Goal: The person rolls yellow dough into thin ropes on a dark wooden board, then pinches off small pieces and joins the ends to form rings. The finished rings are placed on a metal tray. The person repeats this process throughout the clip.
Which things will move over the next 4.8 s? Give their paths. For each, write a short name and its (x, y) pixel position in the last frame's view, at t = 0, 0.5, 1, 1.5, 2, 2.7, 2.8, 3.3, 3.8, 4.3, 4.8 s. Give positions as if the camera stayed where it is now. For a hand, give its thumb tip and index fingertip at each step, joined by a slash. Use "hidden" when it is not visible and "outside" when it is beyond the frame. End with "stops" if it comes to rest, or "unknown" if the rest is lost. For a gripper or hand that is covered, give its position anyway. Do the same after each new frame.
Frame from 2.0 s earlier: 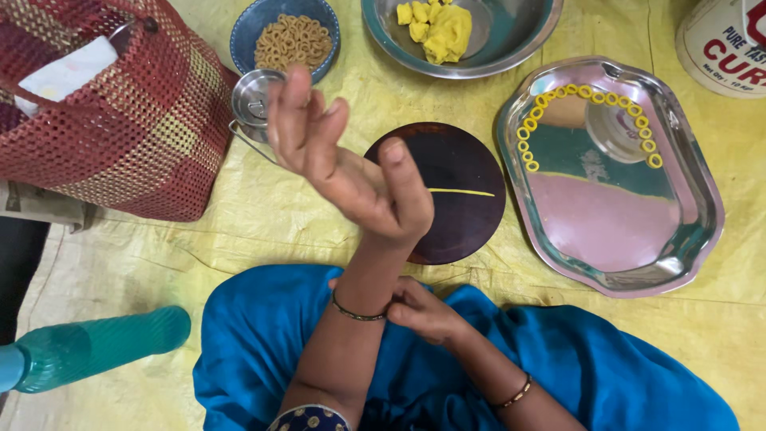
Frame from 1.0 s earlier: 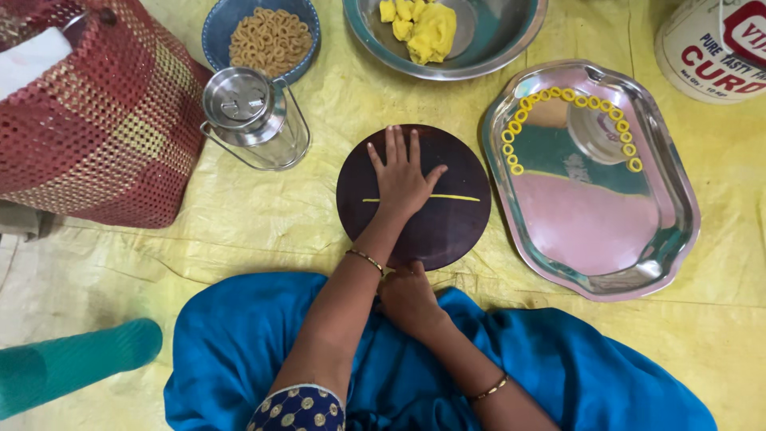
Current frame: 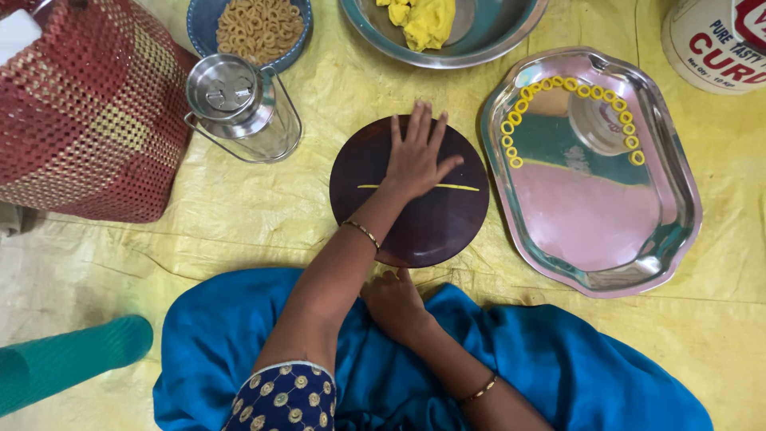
thin yellow dough rope: (419, 184) (417, 205) (415, 178) (421, 206) (418, 181) (419, 209) (420, 209) (415, 186) (414, 209) (418, 206) (416, 186)
left hand: (461, 157)/(442, 110) (484, 239)/(478, 176) (498, 174)/(482, 122) (509, 239)/(504, 180) (516, 171)/(504, 122) (488, 193)/(465, 139) (485, 206)/(469, 151) (481, 160)/(465, 115) (464, 211)/(448, 157) (441, 201)/(420, 153) (449, 162)/(428, 118)
right hand: (371, 297)/(368, 288) (371, 297)/(367, 271) (364, 294)/(357, 262) (366, 302)/(360, 276) (366, 305)/(358, 276) (369, 302)/(366, 282) (368, 300)/(365, 278) (365, 296)/(362, 273) (366, 308)/(363, 287) stops

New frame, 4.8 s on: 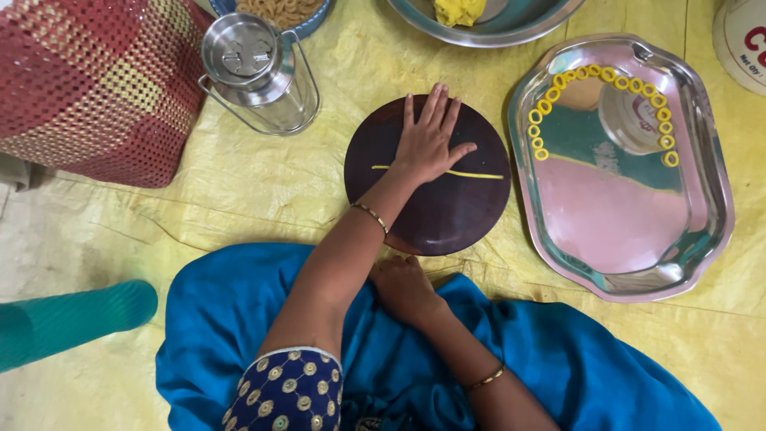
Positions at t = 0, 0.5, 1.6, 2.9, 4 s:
thin yellow dough rope: (437, 170) (440, 205) (434, 209) (437, 216) (429, 212)
left hand: (475, 147)/(456, 98) (484, 233)/(475, 167) (470, 234)/(468, 175) (457, 237)/(452, 179) (460, 226)/(452, 167)

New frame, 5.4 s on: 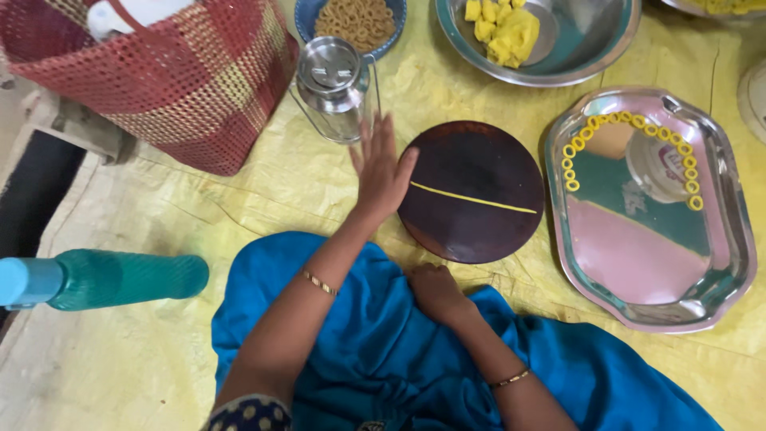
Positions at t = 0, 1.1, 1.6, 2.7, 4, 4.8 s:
thin yellow dough rope: (472, 199) (458, 197) (448, 214) (454, 198) (456, 185) (454, 202)
left hand: (418, 149)/(387, 116) (428, 179)/(405, 144) (430, 181)/(408, 147) (431, 176)/(409, 145) (409, 154)/(394, 138) (397, 145)/(390, 135)
right hand: (414, 287)/(411, 281) (509, 170)/(539, 144) (480, 219)/(504, 185) (449, 189)/(468, 155) (425, 160)/(442, 125) (404, 184)/(414, 146)

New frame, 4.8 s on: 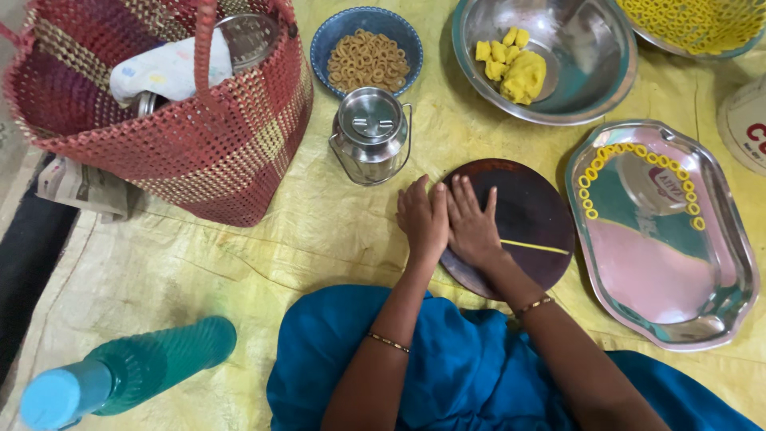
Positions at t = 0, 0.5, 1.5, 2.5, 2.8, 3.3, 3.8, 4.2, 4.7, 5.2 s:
thin yellow dough rope: (503, 242) (501, 250) (506, 239) (515, 243) (518, 244) (517, 253) stops
left hand: (440, 188)/(425, 177) (435, 185)/(423, 174) (473, 212)/(463, 213) (472, 195)/(458, 210) (471, 200)/(464, 211) (438, 239)/(432, 236) (539, 318)/(541, 310) (519, 294)/(524, 296) (520, 303)/(526, 307) (524, 304)/(523, 301)
right hand: (438, 223)/(446, 186) (430, 253)/(433, 213) (600, 262)/(602, 260) (575, 249)/(582, 239) (600, 243)/(594, 244) (592, 280)/(597, 272) (596, 311)/(550, 294) (580, 309)/(544, 292) (543, 318)/(545, 317) (563, 293)/(555, 313)

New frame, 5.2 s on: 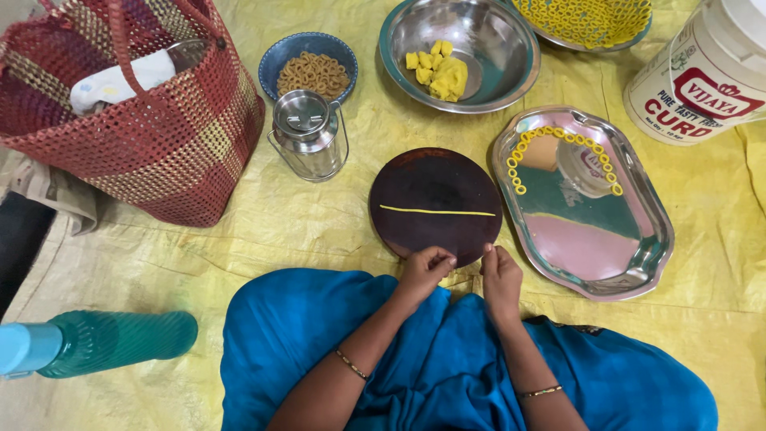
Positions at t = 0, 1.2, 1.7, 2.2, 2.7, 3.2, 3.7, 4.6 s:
left hand: (455, 261)/(455, 260) (445, 252)/(435, 255) (423, 235)/(415, 214) (458, 226)/(455, 205) (461, 220)/(462, 210) (468, 223)/(466, 217) (469, 213)/(468, 218) (475, 215)/(471, 213)
right hand: (487, 247)/(484, 267) (470, 267)/(477, 257) (508, 239)/(517, 220) (493, 230)/(494, 214) (501, 218)/(500, 213) (502, 206)/(503, 203) (494, 218)/(494, 214) (490, 207)/(489, 203)

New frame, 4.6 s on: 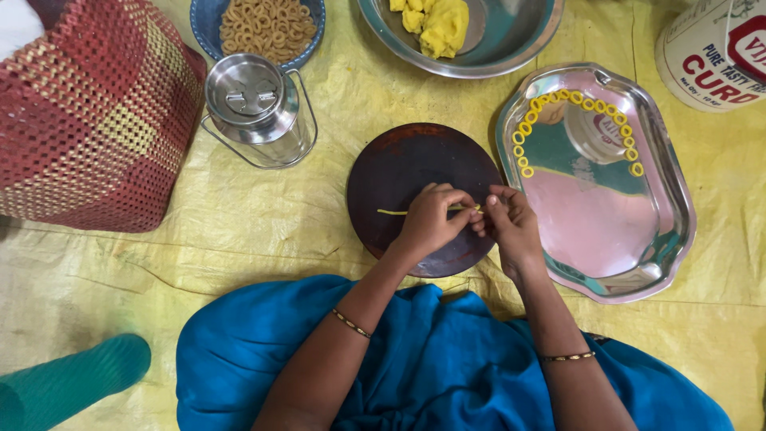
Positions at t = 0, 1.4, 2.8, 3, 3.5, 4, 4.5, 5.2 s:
small yellow dough ring: hidden hidden (472, 215) (471, 218) (458, 192) (448, 186) (450, 178) (440, 176)
left hand: (473, 211)/(468, 208) (462, 210)/(461, 218) (470, 210)/(475, 200) (469, 216)/(471, 209) (459, 194)/(460, 195) (442, 177)/(448, 188) (443, 180)/(451, 178) (443, 184)/(444, 178)
right hand: (491, 199)/(490, 190) (467, 219)/(464, 210) (491, 197)/(483, 188) (485, 201)/(480, 190) (490, 200)/(496, 186) (489, 200)/(490, 187) (485, 202)/(486, 191) (483, 202)/(484, 192)

